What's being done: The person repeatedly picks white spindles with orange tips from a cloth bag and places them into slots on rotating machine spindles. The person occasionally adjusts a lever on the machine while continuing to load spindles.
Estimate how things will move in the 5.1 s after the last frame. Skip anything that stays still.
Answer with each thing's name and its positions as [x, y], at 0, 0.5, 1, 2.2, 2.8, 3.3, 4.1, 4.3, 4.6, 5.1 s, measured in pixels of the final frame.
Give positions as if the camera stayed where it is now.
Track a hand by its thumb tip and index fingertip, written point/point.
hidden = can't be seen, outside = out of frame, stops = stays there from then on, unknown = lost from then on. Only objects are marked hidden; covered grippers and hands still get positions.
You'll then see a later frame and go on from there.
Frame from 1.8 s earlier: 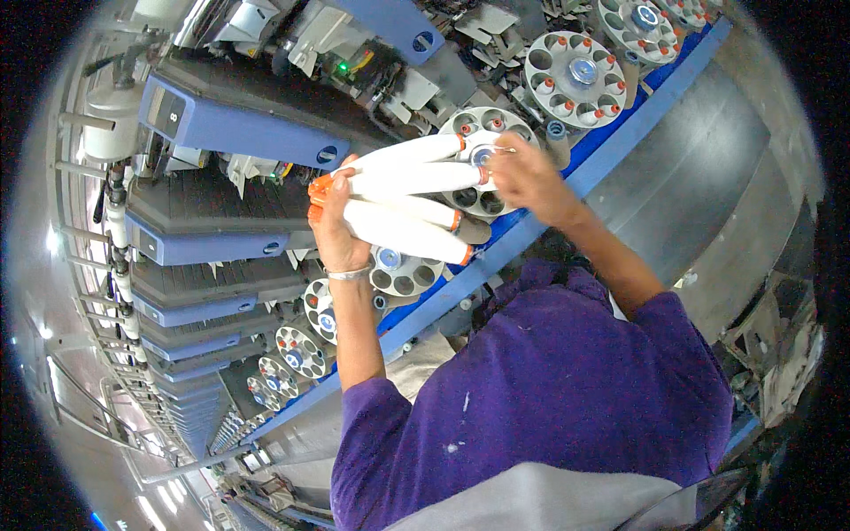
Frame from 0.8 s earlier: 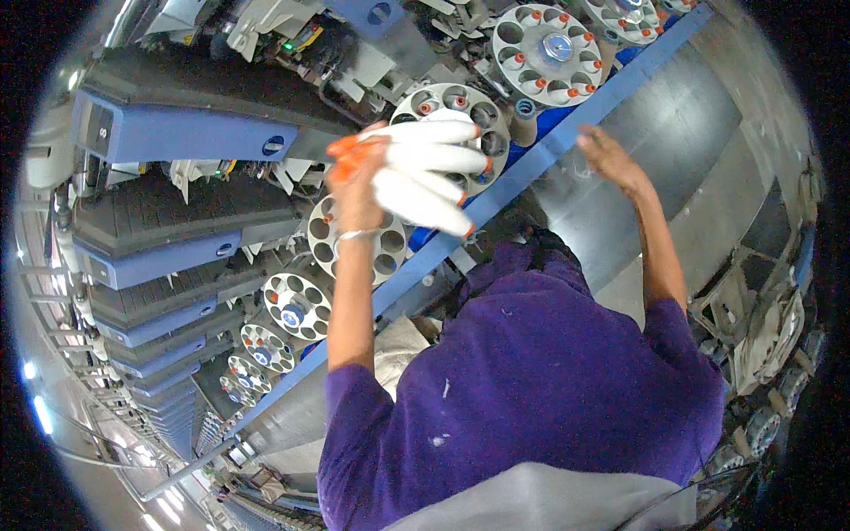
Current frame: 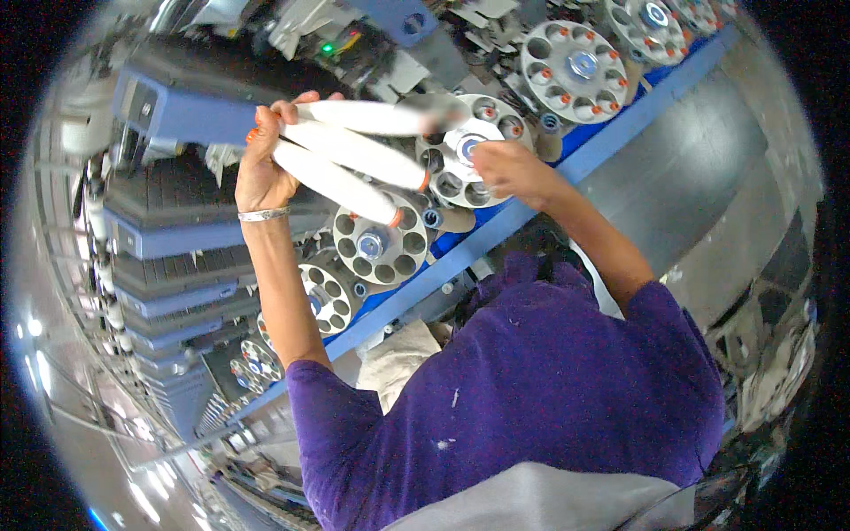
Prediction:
bunch of white spindles with orange tips: [348, 151] [337, 153] [340, 139] [387, 160] [488, 167] hidden hidden hidden hidden hidden
left hand: [259, 109]/[293, 122] [239, 137]/[267, 139] [248, 143]/[269, 137] [295, 122]/[330, 129] [494, 186]/[499, 178] [486, 189]/[493, 195] [408, 321]/[403, 316] [459, 401]/[461, 398] [473, 407]/[471, 403] [453, 407]/[451, 408]
right hand: [479, 165]/[475, 162] [436, 188]/[426, 178] [572, 105]/[574, 123] [548, 143]/[539, 132] [525, 225]/[527, 238] [541, 106]/[529, 109] [476, 127]/[452, 122] [424, 199]/[402, 199] [431, 386]/[427, 391] [387, 396]/[390, 391]

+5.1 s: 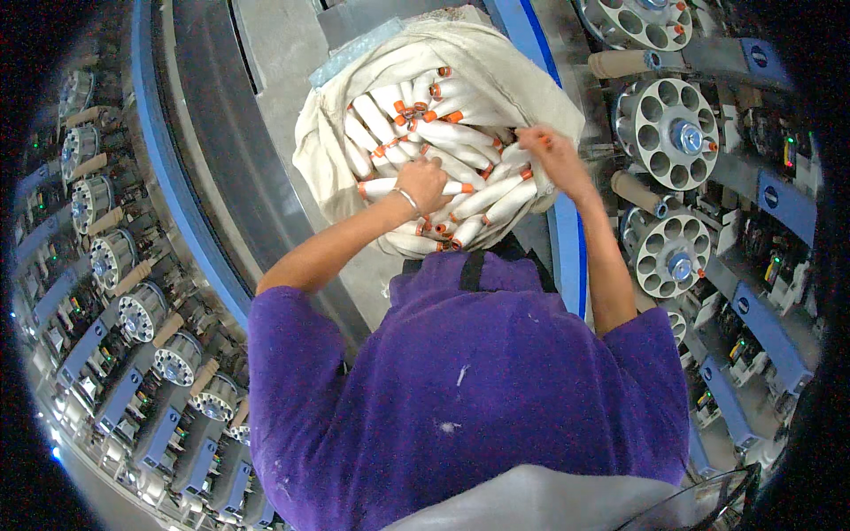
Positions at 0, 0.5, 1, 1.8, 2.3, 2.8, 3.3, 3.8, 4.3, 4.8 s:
bunch of white spindles with orange tips: [396, 187] [423, 127] [402, 145] [575, 248] [656, 306] [627, 283] [666, 212] [686, 193] [689, 263] [706, 295]
left hand: [441, 193]/[434, 183] [467, 162]/[467, 155] [445, 169]/[441, 168] [575, 244]/[576, 227] [697, 282]/[693, 279] [656, 258]/[653, 257] [701, 171]/[693, 178] [722, 157]/[716, 162] [721, 247]/[717, 241] [740, 308]/[729, 294]
right hand: [523, 143]/[526, 145] [520, 196]/[519, 175] [493, 184]/[493, 176] [604, 213]/[599, 197] [669, 322]/[659, 300] [616, 313]/[607, 314] [656, 306]/[666, 302] [626, 362]/[626, 360] [651, 339]/[648, 335] [697, 346]/[697, 336]

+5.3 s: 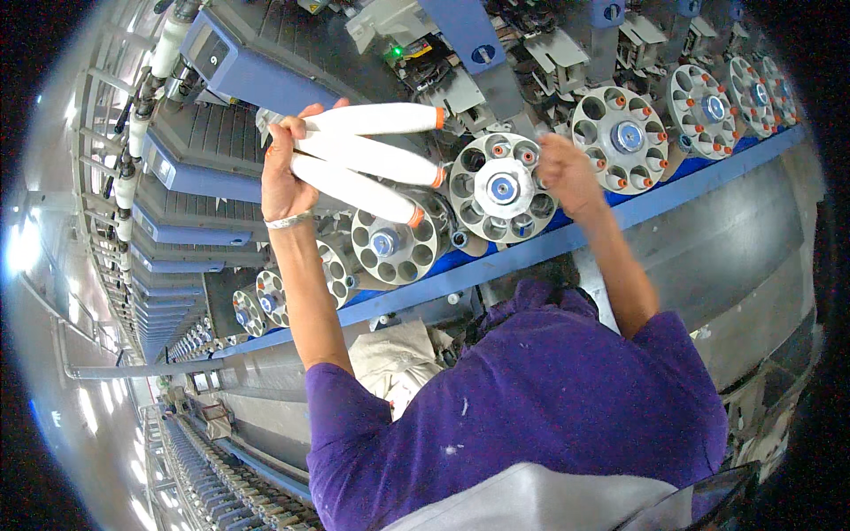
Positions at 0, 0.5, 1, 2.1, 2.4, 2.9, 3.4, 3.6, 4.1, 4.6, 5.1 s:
bunch of white spindles with orange tips: [361, 154] [371, 152] [372, 165] [524, 205] [453, 189] [415, 213] [460, 231] hidden hidden hidden hidden
left hand: [270, 127]/[300, 139] [269, 153]/[301, 151] [273, 160]/[303, 158] [542, 223]/[537, 211] [387, 140]/[404, 137] [329, 188]/[346, 187] [411, 199]/[428, 196] [527, 228]/[530, 219] [483, 176]/[483, 149] [443, 404]/[442, 402] [447, 389]/[441, 389]
right hand: [542, 136]/[532, 141] [519, 159]/[515, 167] [589, 166]/[586, 172] [596, 173]/[589, 187] [531, 203]/[527, 178] [636, 144]/[633, 151] [559, 220]/[552, 231] [528, 233]/[521, 240] [516, 181]/[520, 177] [441, 287]/[426, 287] [423, 388]/[413, 388]

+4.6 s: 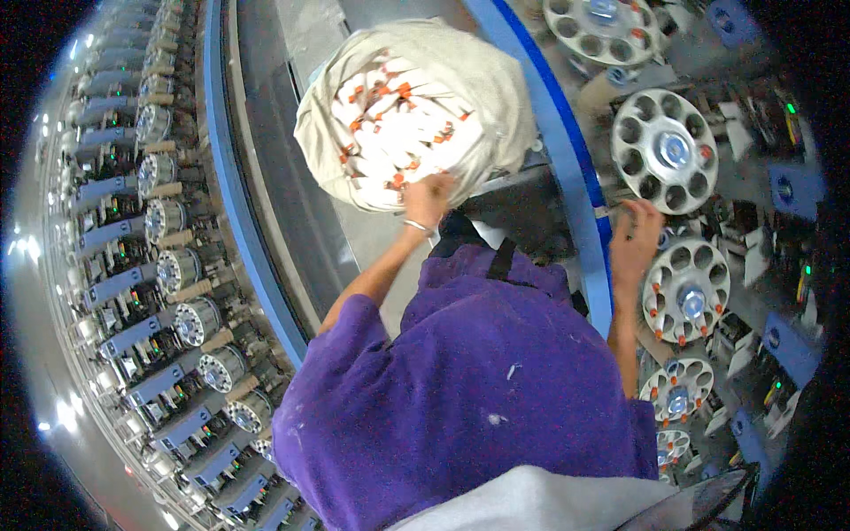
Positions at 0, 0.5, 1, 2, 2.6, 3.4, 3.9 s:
bunch of white spindles with orange tips: hidden [402, 149] [387, 140] [655, 171] [689, 178] [688, 264] [673, 258]
left hand: [446, 186]/[447, 183] [443, 164]/[439, 154] [415, 166]/[415, 164] [675, 110]/[668, 126] [715, 134]/[702, 147] [691, 284]/[707, 283] [693, 299]/[696, 297]
right hand: [626, 217]/[630, 201] [443, 138]/[439, 124] [485, 143]/[495, 126] [653, 269]/[646, 256] [672, 355]/[674, 345] [679, 326]/[676, 324] [701, 412]/[694, 408]

